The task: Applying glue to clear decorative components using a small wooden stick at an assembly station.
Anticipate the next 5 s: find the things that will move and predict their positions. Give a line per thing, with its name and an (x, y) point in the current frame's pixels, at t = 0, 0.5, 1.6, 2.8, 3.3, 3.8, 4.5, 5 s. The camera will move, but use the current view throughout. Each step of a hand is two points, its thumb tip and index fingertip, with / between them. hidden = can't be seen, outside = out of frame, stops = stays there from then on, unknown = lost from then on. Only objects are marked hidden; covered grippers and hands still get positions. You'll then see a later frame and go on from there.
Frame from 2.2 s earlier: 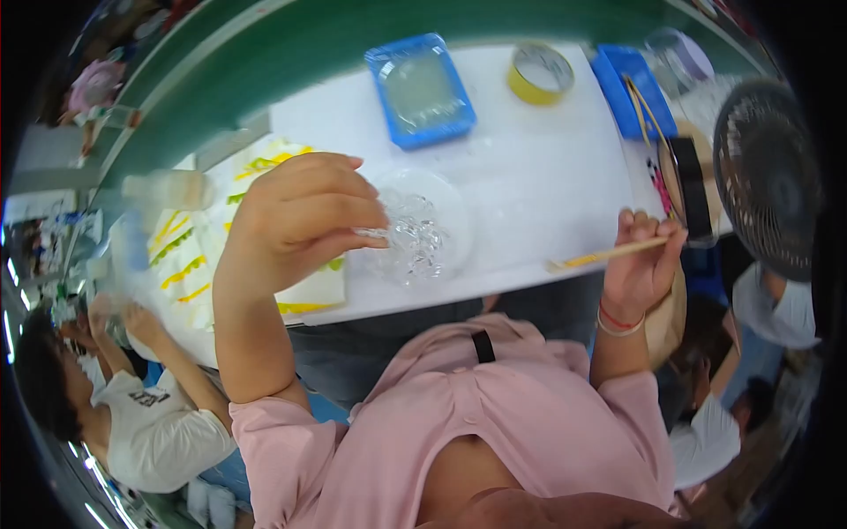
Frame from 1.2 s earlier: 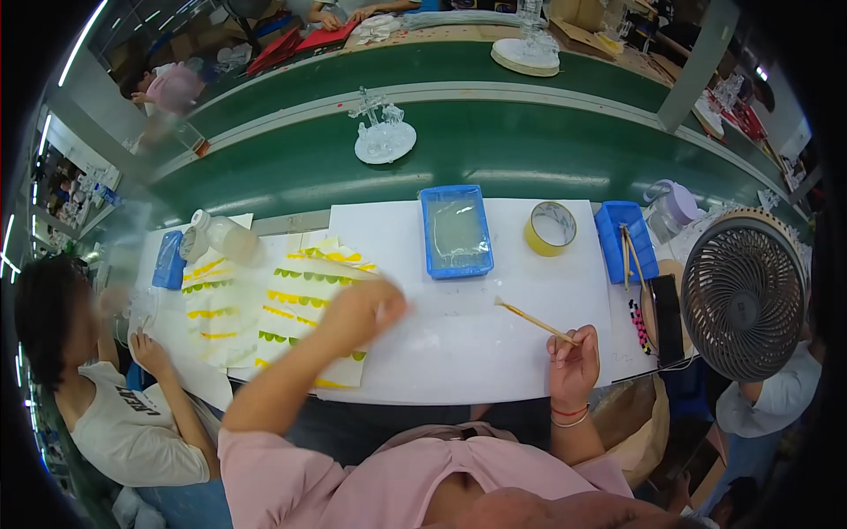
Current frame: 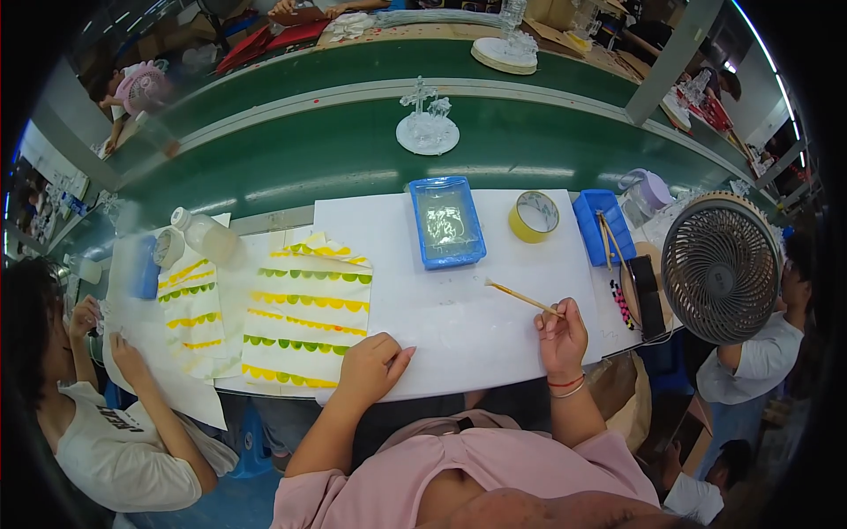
clear ornament on round base: hidden hidden (196, 174) (196, 174) (196, 174) (196, 174) (207, 176) (247, 151)
wooden glue stick: (525, 299) (524, 298) (520, 300) (516, 302) (512, 301) (530, 303) (534, 323) (531, 309)
right hand: (576, 302)/(562, 312) (575, 302)/(562, 311) (571, 303)/(558, 314) (568, 304)/(555, 313) (567, 305)/(553, 313) (577, 304)/(566, 313) (581, 318)/(571, 328) (578, 311)/(568, 317)

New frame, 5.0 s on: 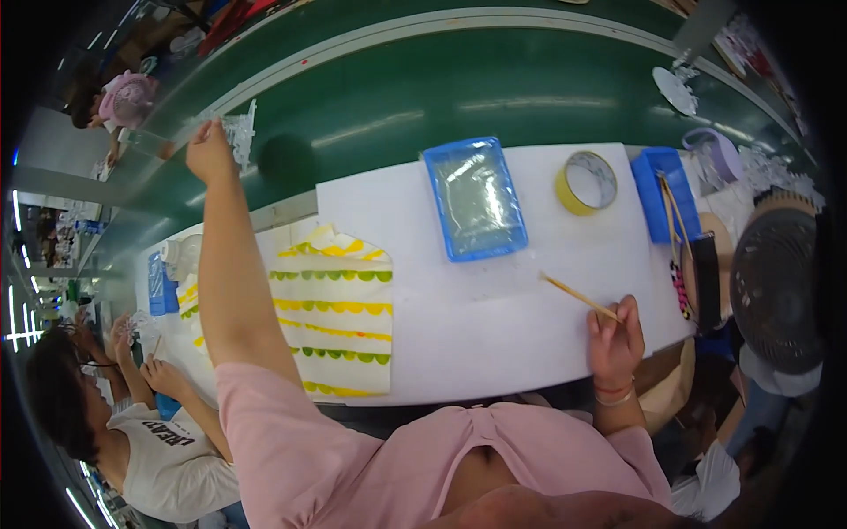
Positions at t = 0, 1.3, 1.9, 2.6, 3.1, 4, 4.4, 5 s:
clear ornament on round base: (238, 138) (407, 499) (394, 419) (404, 377) (409, 381) (453, 337) (455, 331) (412, 351)
wooden glue stick: (582, 299) (579, 224) (515, 232) (510, 234) (564, 231) (534, 367) (494, 355) (498, 350)
left hand: (218, 117)/(211, 124) (439, 342)/(436, 324) (426, 317)/(412, 307) (417, 320)/(401, 306) (412, 324)/(404, 314) (396, 327)/(391, 320) (394, 328)/(392, 320) (407, 324)/(403, 323)
right hand: (635, 307)/(624, 313) (637, 212)/(618, 206) (534, 225)/(536, 216) (533, 236)/(527, 226) (595, 228)/(589, 221) (561, 381)/(557, 372) (518, 383)/(520, 383) (531, 358)/(522, 355)

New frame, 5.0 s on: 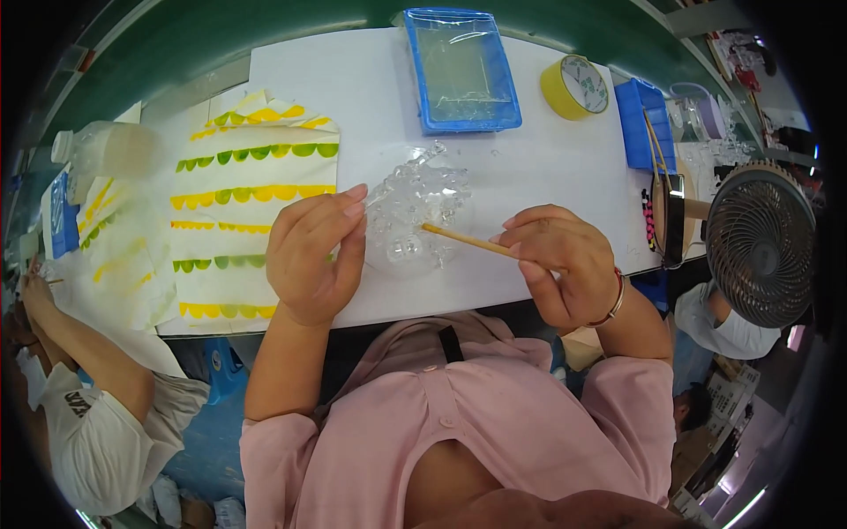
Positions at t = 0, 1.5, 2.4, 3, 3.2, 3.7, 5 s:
wooden glue stick: (484, 245) (421, 264) (421, 212) (454, 209) (481, 228) (478, 208) (514, 247)
left hand: (355, 212)/(355, 205) (371, 207)/(371, 200) (363, 213)/(364, 203) (358, 215)/(357, 206) (356, 217)/(355, 208) (356, 216)/(357, 206) (365, 192)/(341, 170)
right hand: (527, 256)/(519, 251) (458, 309)/(443, 310) (439, 235)/(443, 220) (480, 235)/(482, 224) (500, 245)/(505, 234) (470, 229)/(492, 205) (547, 277)/(548, 275)

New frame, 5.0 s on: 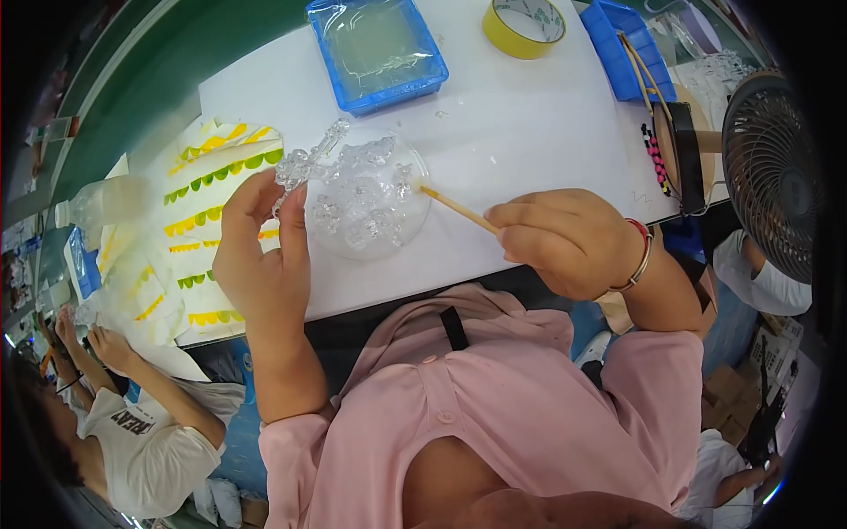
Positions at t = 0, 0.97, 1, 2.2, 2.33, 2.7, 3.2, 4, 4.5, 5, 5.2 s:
clear ornament on round base: (361, 193) hidden hidden (362, 190) (364, 190) (362, 191) (360, 212) (359, 216) stops
wooden glue stick: (466, 213) (442, 246) (445, 246) (462, 190) (450, 185) (458, 242) (454, 264) (449, 263) (461, 235) (456, 270) (459, 265)
right hand: (516, 242)/(510, 240) (488, 277)/(480, 272) (488, 277)/(479, 274) (509, 222)/(501, 220) (501, 227)/(491, 218) (504, 282)/(498, 273) (497, 300)/(492, 294) (497, 308)/(487, 298) (501, 266)/(497, 261) (499, 309)/(493, 305) (499, 309)/(498, 303)

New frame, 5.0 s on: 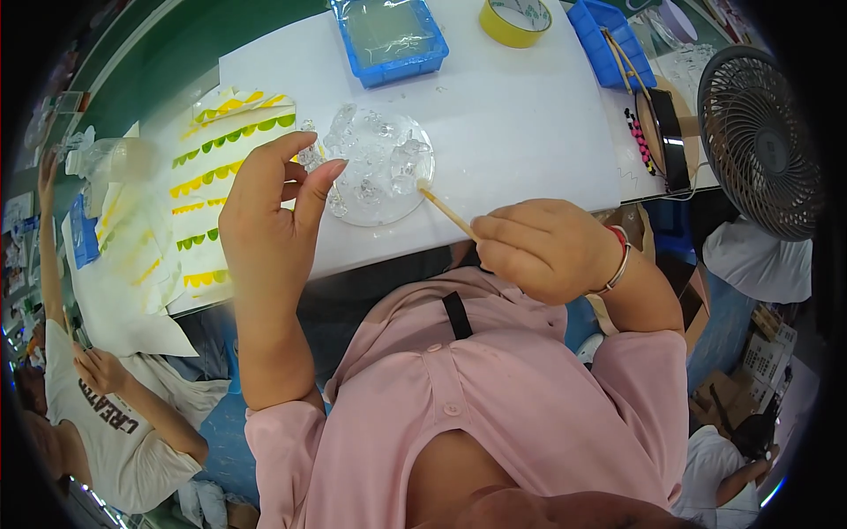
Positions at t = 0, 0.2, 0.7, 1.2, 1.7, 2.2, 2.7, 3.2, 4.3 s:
clear ornament on round base: (369, 163) (370, 165) (373, 171) (374, 172) (378, 174) (379, 176) (380, 180) (393, 179) (360, 159)
wooden glue stick: (453, 217) (455, 213) (453, 228) (456, 203) (462, 218) (512, 185) (500, 201) (486, 235) (562, 123)
left hand: (343, 165)/(310, 143) (342, 167)/(311, 144) (355, 189)/(315, 164) (363, 212)/(335, 186) (351, 221)/(327, 169) (350, 224)/(341, 195) (339, 225)/(333, 197) (357, 223)/(347, 207) (360, 196)/(341, 188)
right hand: (495, 258)/(489, 248) (495, 258)/(494, 248) (494, 264)/(492, 258) (497, 236)/(491, 228) (500, 244)/(494, 238) (551, 181)/(547, 171) (531, 201)/(527, 196) (508, 234)/(506, 229) (628, 127)/(615, 120)

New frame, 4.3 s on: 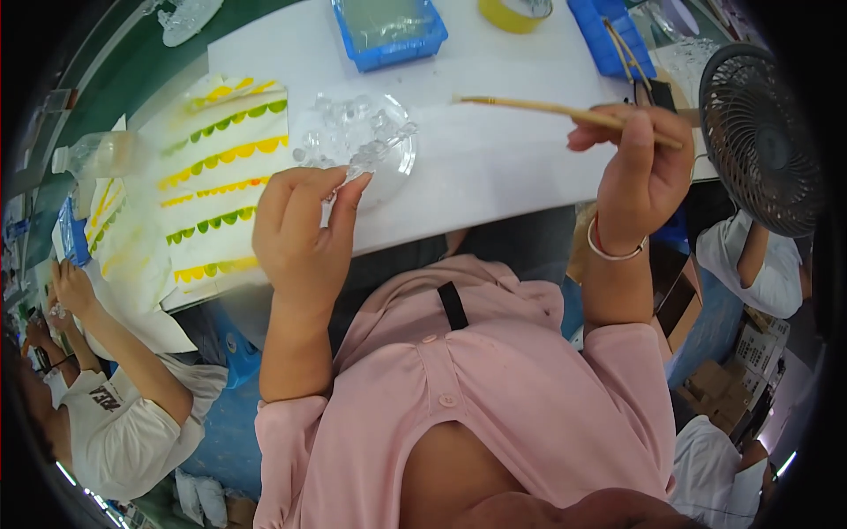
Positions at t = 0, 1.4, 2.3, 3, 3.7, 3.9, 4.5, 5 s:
clear ornament on round base: (359, 145) (373, 144) (369, 149) (369, 150) (370, 155) (368, 156) (378, 157) (377, 159)
wooden glue stick: (569, 114) (499, 153) (481, 137) (470, 164) (477, 114) (482, 139) (481, 150) (472, 203)
left hand: (359, 184)/(339, 175) (362, 207)/(345, 196) (369, 210)/(348, 200) (337, 193)/(317, 169) (344, 199)/(326, 181) (343, 199)/(323, 183) (365, 207)/(341, 192) (373, 209)/(348, 198)
right hand: (635, 121)/(623, 113) (528, 148)/(526, 140) (502, 138)/(502, 132) (490, 165)/(490, 159) (490, 111)/(494, 105) (503, 135)/(505, 131) (501, 157)/(503, 154) (496, 202)/(498, 202)

